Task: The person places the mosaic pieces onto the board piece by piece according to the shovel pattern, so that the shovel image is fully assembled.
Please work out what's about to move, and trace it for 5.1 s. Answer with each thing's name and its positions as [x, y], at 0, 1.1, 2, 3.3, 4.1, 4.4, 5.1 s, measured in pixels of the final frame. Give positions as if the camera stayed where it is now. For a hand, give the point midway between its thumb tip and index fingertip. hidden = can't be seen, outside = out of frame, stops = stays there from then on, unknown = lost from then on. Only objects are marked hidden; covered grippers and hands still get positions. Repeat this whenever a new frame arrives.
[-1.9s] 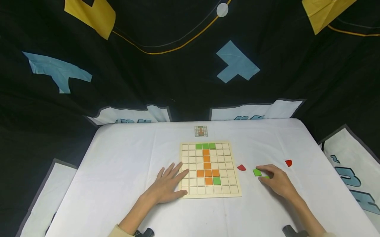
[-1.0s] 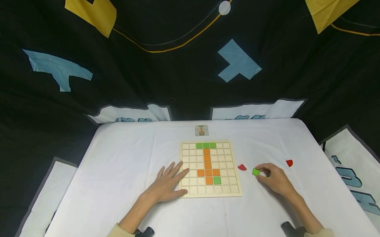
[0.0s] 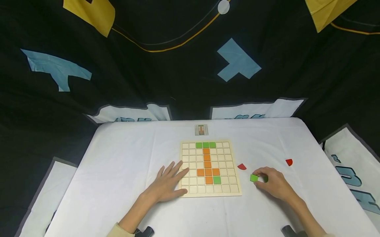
green square mosaic tile: [254, 178] [233, 176] [203, 181] stops
green square mosaic tile: [266, 178] [266, 178] [266, 178] hidden [268, 180] [264, 178] [223, 185]
right hand: [248, 178] [227, 176] [199, 180] [246, 170] [261, 179] [258, 178] [217, 185]

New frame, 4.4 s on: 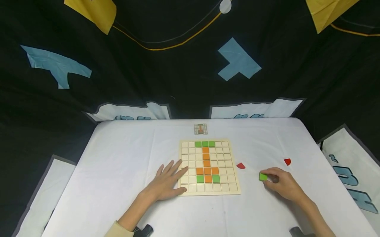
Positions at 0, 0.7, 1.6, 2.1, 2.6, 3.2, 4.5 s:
green square mosaic tile: [263, 177] [222, 184] [211, 187] stops
right hand: [257, 177] [216, 184] [206, 187] [205, 187] [205, 187] [205, 187] [226, 170]

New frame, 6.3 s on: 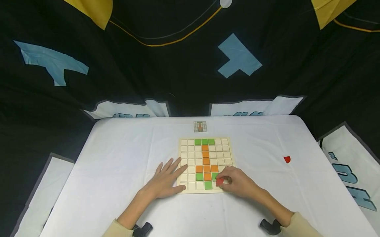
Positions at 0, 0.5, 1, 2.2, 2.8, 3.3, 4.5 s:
right hand: [214, 181] [212, 183] [210, 184] [211, 183] [256, 160] [276, 157] [275, 159]

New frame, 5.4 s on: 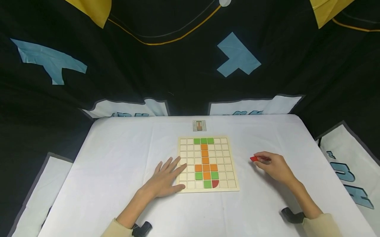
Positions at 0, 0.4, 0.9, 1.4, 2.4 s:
red quarter-circle mosaic tile: [254, 159] [232, 163] [212, 174] [203, 181] [202, 184]
right hand: [250, 160] [227, 165] [208, 175] [199, 183] [199, 184]

